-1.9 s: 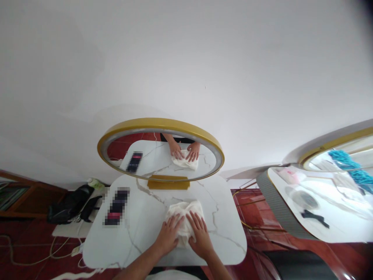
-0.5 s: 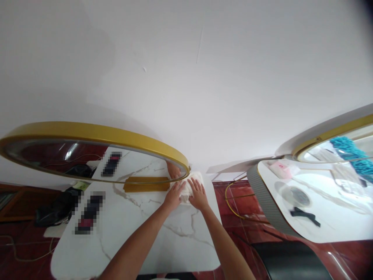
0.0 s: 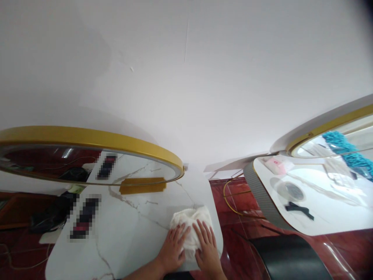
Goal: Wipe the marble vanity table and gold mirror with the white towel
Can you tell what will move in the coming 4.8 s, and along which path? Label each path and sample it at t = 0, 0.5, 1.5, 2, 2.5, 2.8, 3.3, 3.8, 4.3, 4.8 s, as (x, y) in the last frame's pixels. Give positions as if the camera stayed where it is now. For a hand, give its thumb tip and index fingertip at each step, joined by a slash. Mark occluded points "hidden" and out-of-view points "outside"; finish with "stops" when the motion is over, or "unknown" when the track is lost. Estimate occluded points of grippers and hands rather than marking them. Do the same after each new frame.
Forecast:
white towel: (191, 229) (202, 231) (185, 206) (168, 244) (142, 239) (142, 217) (139, 224) (132, 247) (128, 214) (124, 231)
left hand: (182, 253)/(189, 228) (192, 251)/(201, 228) (175, 222)/(184, 203) (155, 267)/(165, 241) (127, 264)/(137, 239) (130, 236)/(140, 215) (126, 246)/(137, 223) (112, 273)/(128, 247) (112, 232)/(125, 211) (108, 253)/(122, 228)
right hand: (202, 251)/(195, 225) (212, 251)/(207, 226) (195, 220)/(191, 200) (175, 265)/(173, 238) (151, 261)/(148, 232) (151, 235)/(147, 211) (148, 243)/(144, 218) (139, 270)/(139, 242) (132, 229)/(134, 208) (129, 249)/(129, 225)

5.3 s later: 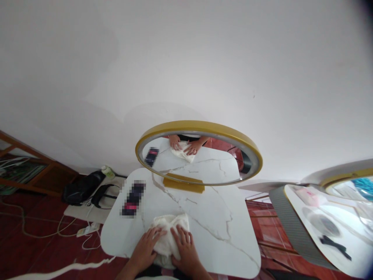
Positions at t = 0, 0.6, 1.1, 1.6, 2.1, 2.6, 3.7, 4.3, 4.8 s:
white towel: (168, 235) (161, 204) (160, 205) (156, 234) (157, 206) (157, 190) (168, 234) (172, 208) (176, 233)
left hand: (152, 252)/(165, 232) (150, 215)/(160, 199) (149, 218)/(159, 200) (139, 250)/(154, 227) (148, 215)/(153, 196) (152, 193)/(156, 181) (151, 252)/(163, 227) (160, 222)/(168, 202) (161, 251)/(169, 226)
right hand: (173, 257)/(174, 230) (166, 216)/(167, 197) (165, 219)/(166, 199) (159, 258)/(162, 228) (157, 229)/(163, 205) (159, 209)/(164, 192) (175, 254)/(175, 232) (179, 224)/(178, 205) (183, 256)/(182, 231)

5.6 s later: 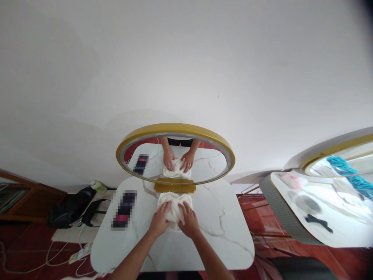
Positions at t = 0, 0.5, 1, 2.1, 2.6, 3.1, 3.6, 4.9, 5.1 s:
white towel: (175, 208) (181, 234) (185, 216) (191, 238) (172, 241) (136, 252) (117, 254) (182, 238) (197, 237)
left hand: (165, 223)/(170, 202) (166, 255)/(174, 229) (175, 233)/(179, 211) (179, 260)/(185, 231) (156, 263)/(167, 235) (118, 272)/(132, 243) (98, 275)/(111, 247) (167, 257)/(174, 232) (182, 255)/(189, 230)
right hand: (183, 223)/(180, 204) (189, 256)/(188, 233) (195, 233)/(191, 213) (202, 260)/(198, 235) (180, 265)/(178, 238) outside/(145, 245) outside/(125, 248) (196, 262)/(188, 236) (212, 260)/(203, 235)

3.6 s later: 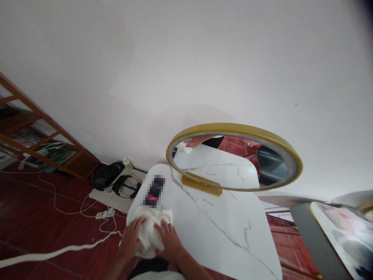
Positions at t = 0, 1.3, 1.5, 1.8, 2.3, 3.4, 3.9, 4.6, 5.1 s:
white towel: (150, 228) (208, 236) (223, 240) (244, 248) (262, 255) (255, 198) (246, 192) (239, 208) (228, 228)
left hand: (135, 239)/(145, 220) (193, 247)/(200, 227) (207, 252)/(215, 231) (230, 261)/(238, 239) (247, 273)/(259, 259) (243, 205)/(252, 199) (234, 200)/(241, 194) (226, 218)/(236, 212) (219, 246)/(224, 235)
right hand: (157, 255)/(157, 225) (222, 263)/(214, 236) (238, 269)/(230, 241) (261, 277)/(254, 250) outside/(270, 257) (252, 206)/(257, 193) (241, 201)/(245, 187) (238, 219)/(245, 205) (223, 246)/(232, 227)

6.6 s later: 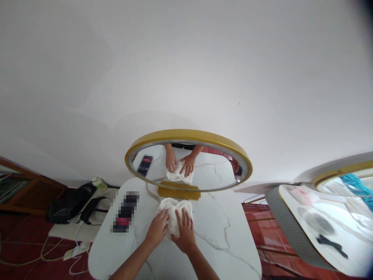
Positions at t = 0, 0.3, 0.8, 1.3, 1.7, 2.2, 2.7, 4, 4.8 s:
white towel: (175, 215) (179, 229) (192, 242) (200, 221) (203, 208) (202, 212) (205, 215) (194, 215) (204, 217)
left hand: (166, 225)/(170, 217) (169, 241)/(174, 231) (175, 237)/(182, 228) (163, 205)/(168, 195) stops

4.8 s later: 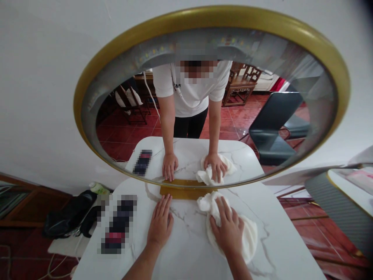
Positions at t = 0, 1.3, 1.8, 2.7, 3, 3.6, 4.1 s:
white towel: (230, 226) (198, 226) (198, 226) (199, 222) (216, 220) (196, 216) (228, 220)

